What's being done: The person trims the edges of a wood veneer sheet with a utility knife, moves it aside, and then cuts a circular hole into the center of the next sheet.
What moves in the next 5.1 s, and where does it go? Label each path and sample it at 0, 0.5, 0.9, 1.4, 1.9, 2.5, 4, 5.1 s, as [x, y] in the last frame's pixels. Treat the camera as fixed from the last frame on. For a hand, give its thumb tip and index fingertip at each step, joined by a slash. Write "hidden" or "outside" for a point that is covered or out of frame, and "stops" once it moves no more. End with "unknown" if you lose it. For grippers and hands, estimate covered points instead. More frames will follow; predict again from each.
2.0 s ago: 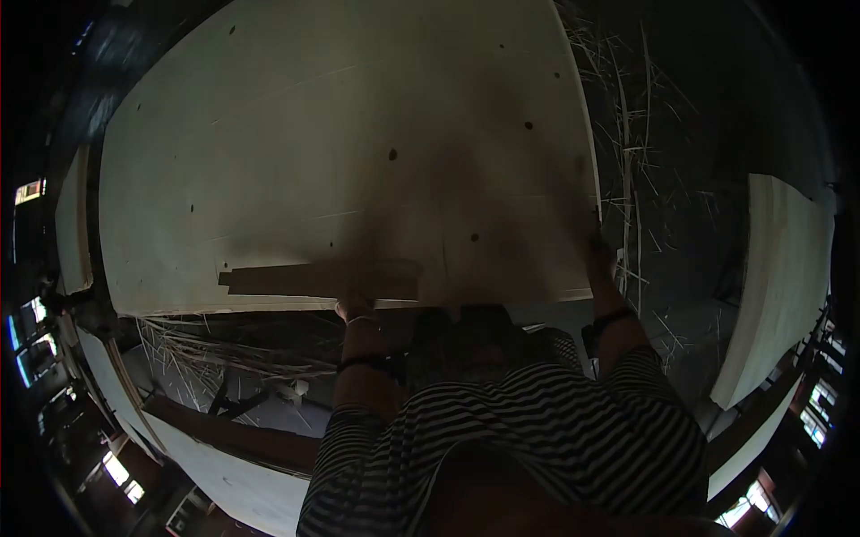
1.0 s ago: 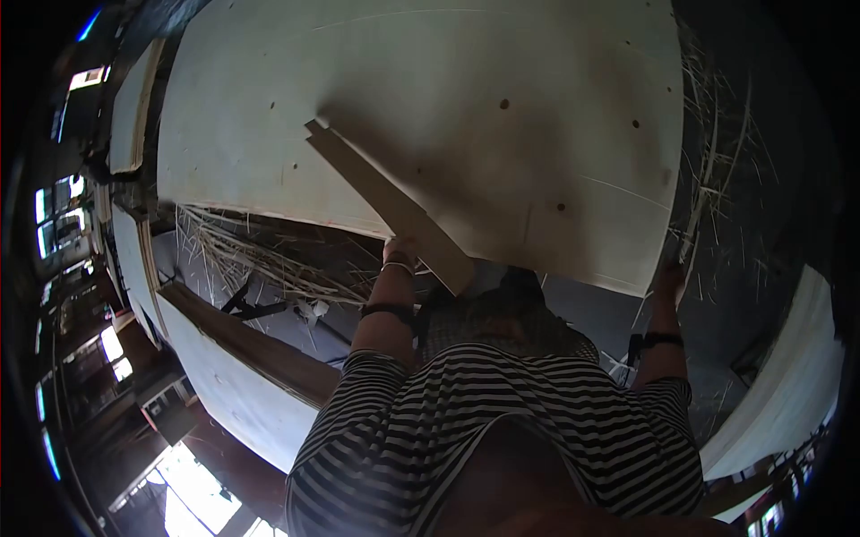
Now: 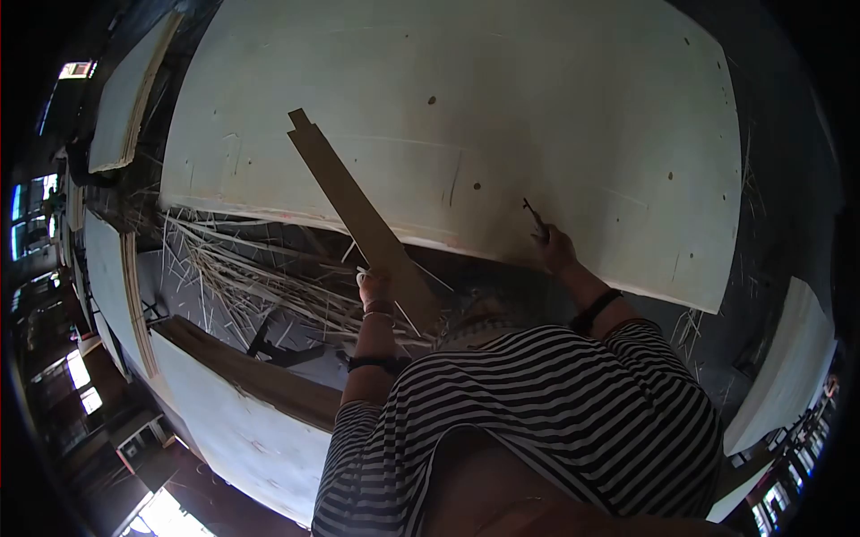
wide veneer strips: [360, 222] [330, 96] stops
utility knife: [539, 224] [496, 125] [514, 60] outside outside [503, 13] [495, 5] [492, 11]
white tape roll: [364, 278] [295, 133] [381, 64] stops
left hand: [385, 267]/[381, 266] [318, 126]/[313, 121] [397, 65]/[396, 56] [402, 61]/[401, 52] stops
right hand: [529, 240]/[539, 230] [485, 116]/[495, 125] [504, 54]/[515, 61] outside/[515, 1] [508, 1]/[518, 3] [501, 13]/[511, 17] [498, 12]/[504, 10] [493, 14]/[505, 14]

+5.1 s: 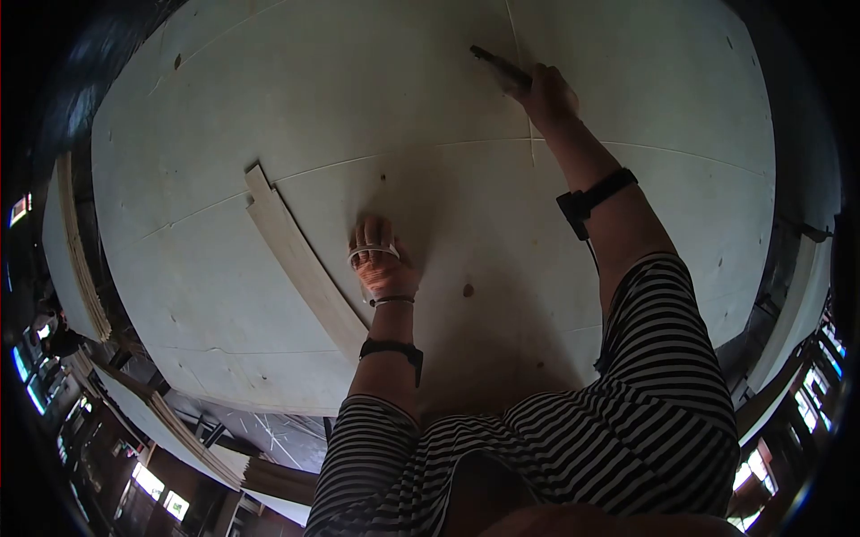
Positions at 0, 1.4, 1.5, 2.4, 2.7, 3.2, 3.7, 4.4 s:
utility knife: [512, 72] [539, 76] [535, 52] [529, 60] [537, 98] [546, 174] [517, 134] [436, 232]
thin veneer sliver: hidden hidden hidden [523, 43] [523, 43] [523, 43] [480, 84] hidden
right hand: [519, 84]/[536, 76] [526, 74]/[542, 73] [529, 54]/[542, 53] [532, 68]/[542, 66] [536, 107]/[551, 107] [543, 188]/[557, 183] [511, 160]/[524, 140] [449, 256]/[454, 245]

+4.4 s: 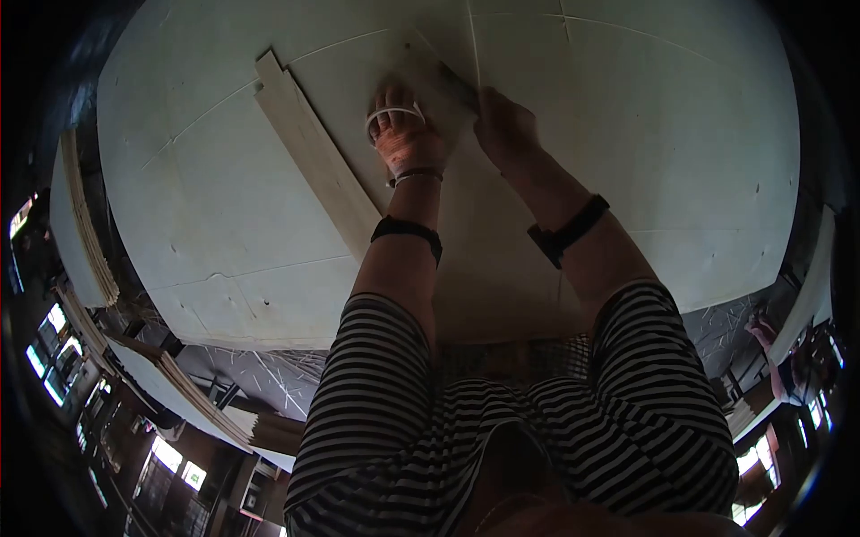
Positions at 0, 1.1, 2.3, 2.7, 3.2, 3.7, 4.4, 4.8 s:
utility knife: [466, 94] [421, 272] [185, 220] [166, 169] [178, 184] [208, 256] [234, 303] [266, 343]
white tape roll: [394, 121] [268, 356] [157, 262] [157, 261] [158, 260] [156, 267] [184, 300] [184, 300]
left hand: [427, 107]/[410, 89] [284, 356]/[275, 343] [168, 255]/[159, 243] [165, 253]/[159, 244] [167, 254]/[160, 244] [164, 264]/[160, 258] [192, 296]/[186, 286] [194, 297]/[185, 287]
right hand: [483, 121]/[488, 109] [411, 291]/[429, 266] [179, 228]/[190, 216] [162, 177]/[171, 166] [173, 193]/[184, 178] [205, 267]/[214, 252] [230, 313]/[240, 298] [262, 354]/[272, 341]

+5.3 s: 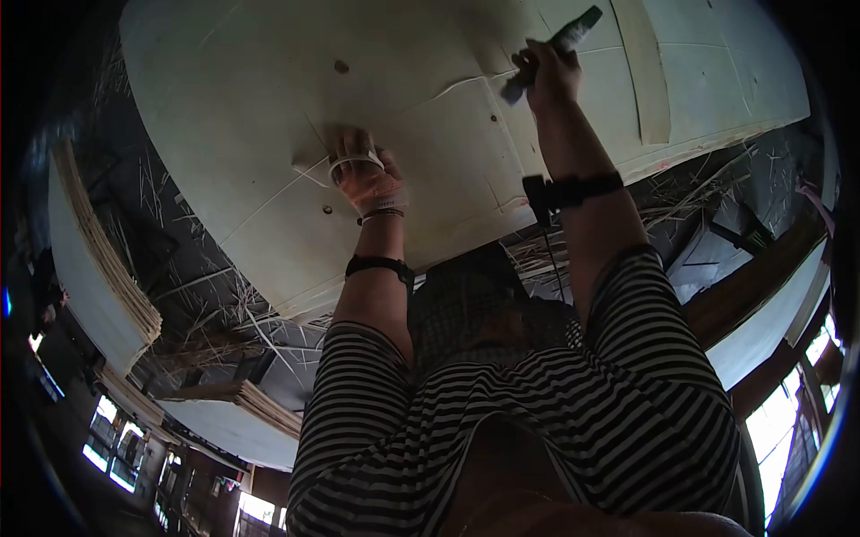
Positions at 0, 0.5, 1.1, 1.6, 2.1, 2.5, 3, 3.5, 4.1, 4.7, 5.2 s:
utility knife: [551, 55] [499, 19] [508, 15] [518, 27] [403, 135] [474, 88] outside hidden hidden [509, 120] [545, 151]
white tape roll: [356, 166] [355, 167] [358, 164] [359, 165] [359, 167] [355, 168] [348, 168] [346, 168] [347, 167] [391, 83] [432, 81]
long narrow veneer strip: [470, 47] [470, 47] [470, 47] [470, 47] [457, 68] [456, 36] outside hidden hidden [463, 58] [412, 37]
left hand: [381, 152]/[368, 133] [383, 150]/[369, 129] [380, 148]/[369, 124] [382, 146]/[370, 128] [382, 148]/[368, 128] [380, 150]/[368, 130] [375, 151]/[360, 129] [372, 150]/[356, 131] [371, 150]/[355, 130] [421, 78]/[410, 51] [454, 87]/[459, 61]
right hand: [530, 45]/[541, 48] [473, 5]/[492, 16] [476, 9]/[499, 23] [490, 18]/[507, 38] [406, 126]/[416, 113] [468, 111]/[489, 99] outside unknown

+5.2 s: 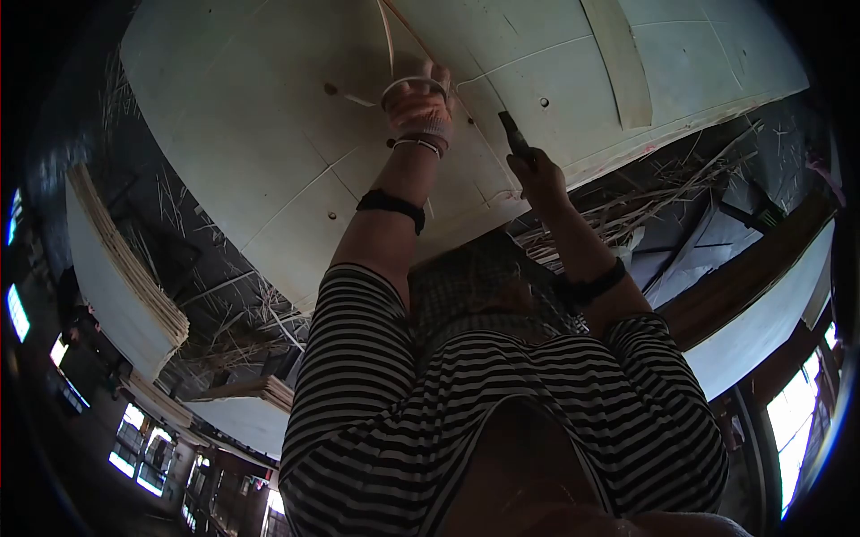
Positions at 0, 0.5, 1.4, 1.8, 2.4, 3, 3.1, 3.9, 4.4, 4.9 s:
utility knife: [520, 146] [473, 135] [475, 139] [493, 168] [530, 210] [503, 91] [464, 89] [541, 116] [540, 127] [563, 148]
white tape roll: [413, 93] [423, 132] [438, 145] [448, 171] [449, 195] [405, 192] [405, 191] [448, 143] [444, 149] [449, 209]
long narrow veneer strip: [391, 54] [393, 61] [405, 78] [410, 92] [464, 105] [451, 101] [454, 102] [450, 115] [454, 118] [458, 113]
left hand: [434, 96]/[435, 72] [465, 136]/[450, 128] [485, 143]/[460, 150] [502, 169]/[469, 167] [489, 195]/[470, 187] [452, 186]/[428, 184] [453, 186]/[428, 180] [479, 127]/[476, 120] [477, 142]/[479, 140] [477, 208]/[479, 219]
right hand: [515, 153]/[521, 154] [472, 155]/[478, 140] [483, 160]/[486, 144] [495, 186]/[496, 172] [524, 223]/[531, 219] [469, 87]/[481, 94] [448, 93]/[465, 93] [523, 107]/[532, 121] [516, 117]/[524, 130] [557, 122]/[557, 137]

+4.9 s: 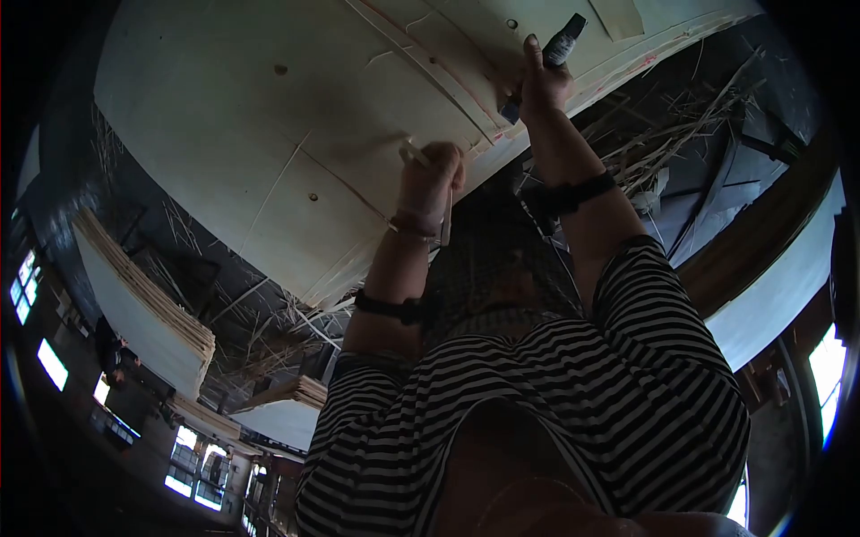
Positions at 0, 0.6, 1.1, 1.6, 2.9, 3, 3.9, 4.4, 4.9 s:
wide veneer strips: [615, 13] [615, 13] [615, 13] [615, 13] [615, 13] [615, 13] [266, 137] [256, 132] [256, 132]
utility knife: [544, 67] [463, 3] [567, 115] [556, 183] outside outside [338, 139] [368, 133] [340, 130]
white tape roll: [418, 156] [400, 179] [385, 61] [335, 57] [427, 305] [424, 300] [303, 291] [283, 176] [302, 164]
long narrow veneer strip: [418, 64] [418, 64] [403, 51] [387, 39] stops
left hand: [450, 148]/[458, 161] [427, 171]/[423, 170] [423, 56]/[419, 38] [349, 30]/[351, 38] [448, 299]/[445, 301] [444, 293]/[440, 296] [315, 278]/[315, 278] [307, 166]/[292, 153] [329, 149]/[309, 131]
right hand: [528, 39]/[535, 58] outside/[502, 18] [547, 99]/[553, 117] [526, 177]/[533, 192] [611, 9]/[631, 1] [608, 6]/outside [327, 164]/[336, 149] [361, 148]/[377, 127] [344, 144]/[357, 133]

